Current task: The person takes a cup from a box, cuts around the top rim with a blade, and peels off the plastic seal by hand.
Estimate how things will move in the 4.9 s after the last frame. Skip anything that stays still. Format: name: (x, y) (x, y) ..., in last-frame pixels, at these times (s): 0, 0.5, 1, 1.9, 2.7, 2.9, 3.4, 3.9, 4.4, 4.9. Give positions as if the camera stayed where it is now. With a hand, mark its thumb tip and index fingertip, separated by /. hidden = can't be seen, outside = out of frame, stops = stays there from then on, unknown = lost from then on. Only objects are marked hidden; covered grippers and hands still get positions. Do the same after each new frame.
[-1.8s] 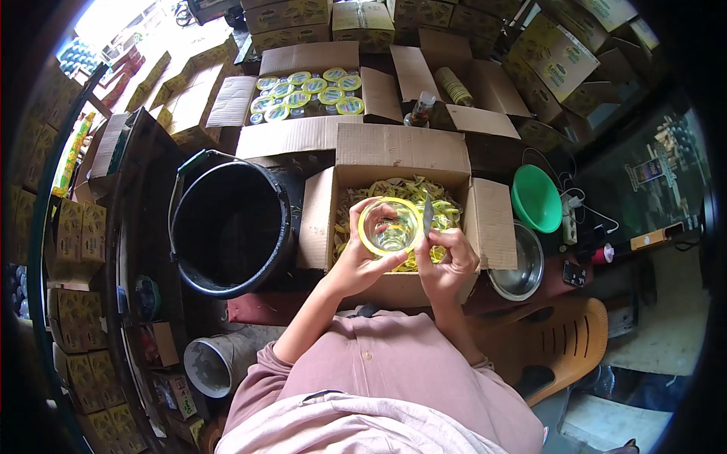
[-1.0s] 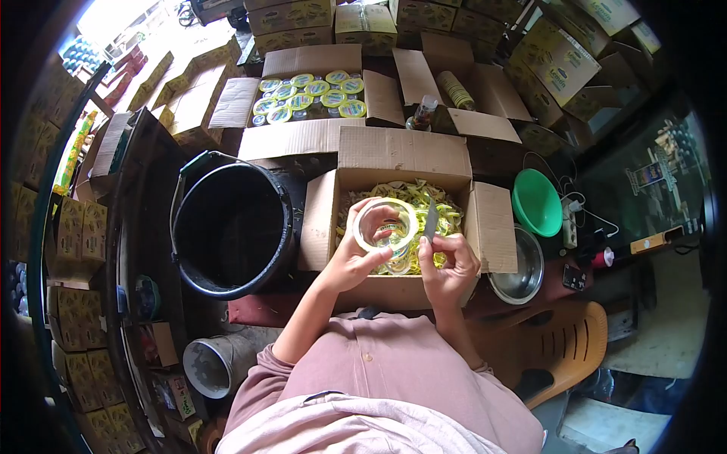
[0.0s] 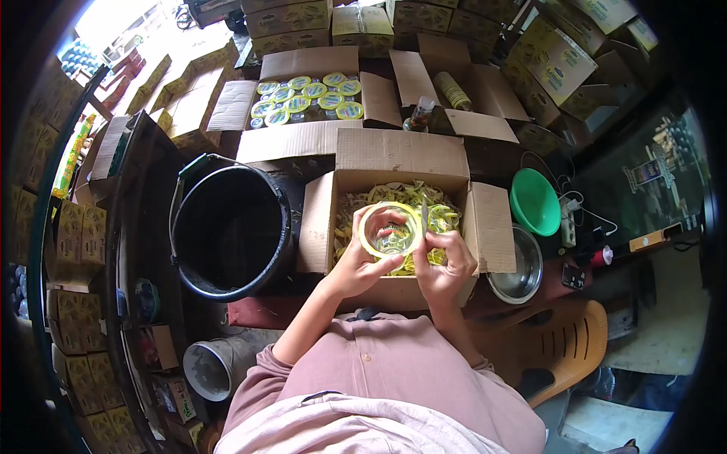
clear plastic cup with yellow rim: (391, 232) (386, 233) (389, 241) (395, 248) (395, 235) (394, 237) (394, 238) (397, 244) (392, 240) (395, 246)
left hand: (404, 259)/(388, 205) (398, 264)/(387, 207) (397, 272)/(393, 216) (403, 278)/(401, 224) (400, 255)/(391, 207) (405, 259)/(392, 209) (403, 262)/(396, 214) (403, 271)/(403, 220) (406, 263)/(398, 214) (404, 273)/(404, 225)

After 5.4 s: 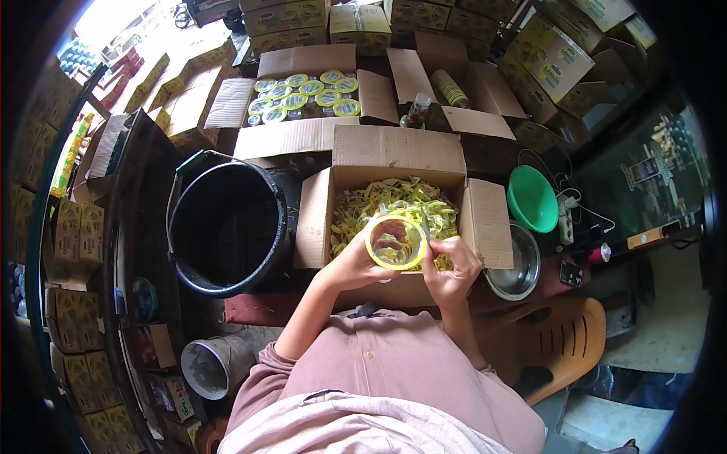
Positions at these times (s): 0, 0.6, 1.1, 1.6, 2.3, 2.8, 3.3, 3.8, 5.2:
clear plastic cup with yellow rim: (395, 243) (394, 246) (393, 234) (395, 242) (394, 242) (393, 232) (395, 238) (391, 232) (399, 227)
small metal knife: (426, 228) (425, 226) (427, 232) (430, 232) (430, 220) (426, 222) (429, 223) (432, 221) (432, 210)
left hand: (401, 275)/(401, 223) (398, 279)/(404, 230) (398, 264)/(398, 212) (398, 270)/(404, 222) (409, 272)/(404, 220) (409, 254)/(400, 209) (405, 263)/(400, 217) (403, 256)/(395, 210) (410, 255)/(392, 209)
right hand: (426, 245)/(431, 243) (424, 243)/(428, 240) (425, 249)/(432, 250) (427, 248)/(434, 248) (424, 242)/(432, 240) (425, 241)/(430, 238) (427, 240)/(432, 236) (428, 239)/(435, 239) (430, 229)/(437, 229)

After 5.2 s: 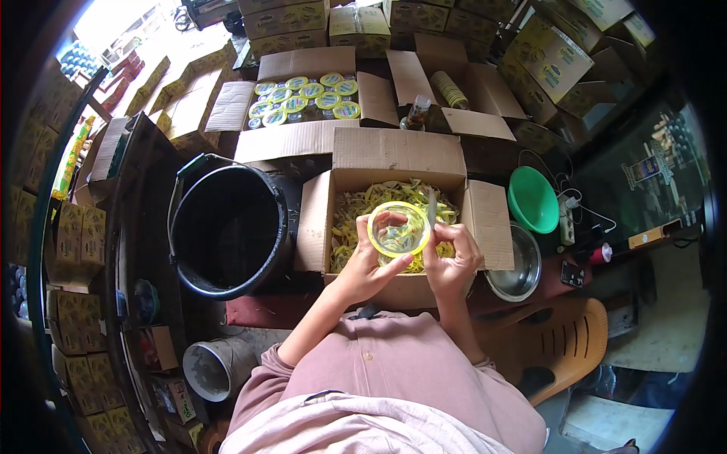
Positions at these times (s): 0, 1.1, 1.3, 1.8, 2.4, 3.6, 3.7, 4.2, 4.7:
clear plastic cup with yellow rim: (399, 229) (388, 220) (394, 226) (400, 230) (397, 227) (378, 228) (377, 228) (387, 241) (386, 235)
small metal knife: (432, 212) (418, 218) (422, 210) (428, 220) (426, 224) (419, 222) (412, 222) (417, 218) (422, 224)
left hand: (410, 257)/(391, 211) (404, 244)/(376, 216) (404, 250)/(383, 213) (405, 253)/(388, 215) (409, 255)/(383, 219) (402, 247)/(380, 209) (402, 248)/(382, 211) (407, 265)/(392, 218) (404, 261)/(391, 217)
right hand: (429, 231)/(436, 231) (419, 232)/(422, 226) (423, 225)/(427, 221) (428, 237)/(432, 233) (427, 239)/(430, 236) (417, 240)/(424, 237) (412, 241)/(417, 238) (417, 236)/(424, 233) (420, 243)/(427, 240)

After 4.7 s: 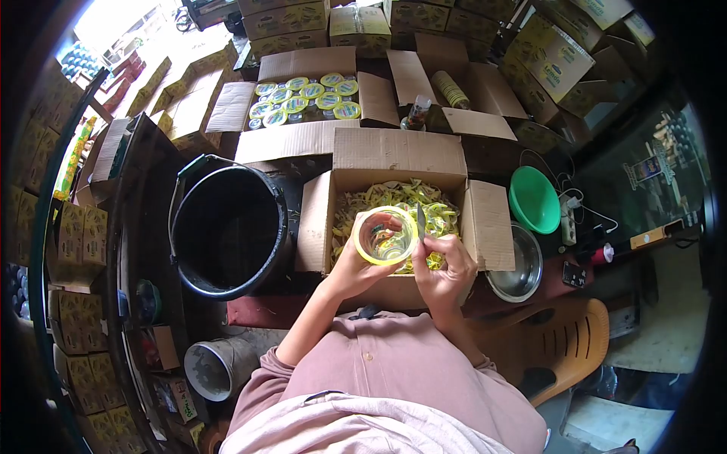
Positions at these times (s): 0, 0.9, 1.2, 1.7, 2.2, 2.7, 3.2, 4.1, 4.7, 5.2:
left hand: (402, 262)/(390, 218) (399, 258)/(390, 213) (400, 266)/(396, 219) (406, 262)/(395, 217) (409, 272)/(402, 224) (405, 257)/(394, 209) (403, 264)/(393, 211) (401, 264)/(396, 213) (383, 253)/(390, 210) (396, 264)/(394, 213)

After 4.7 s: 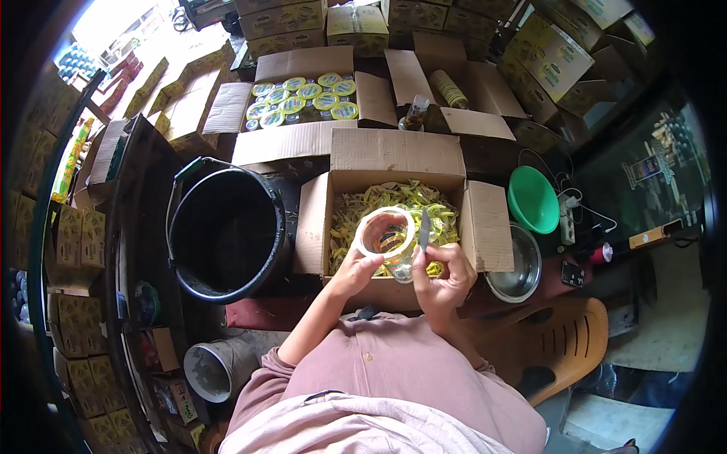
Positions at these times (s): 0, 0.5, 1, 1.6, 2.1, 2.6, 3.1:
left hand: (382, 257)/(388, 213) (394, 268)/(392, 216) (394, 273)/(393, 219) (394, 275)/(395, 223) (403, 274)/(394, 222) (394, 275)/(394, 221) (389, 271)/(393, 219)

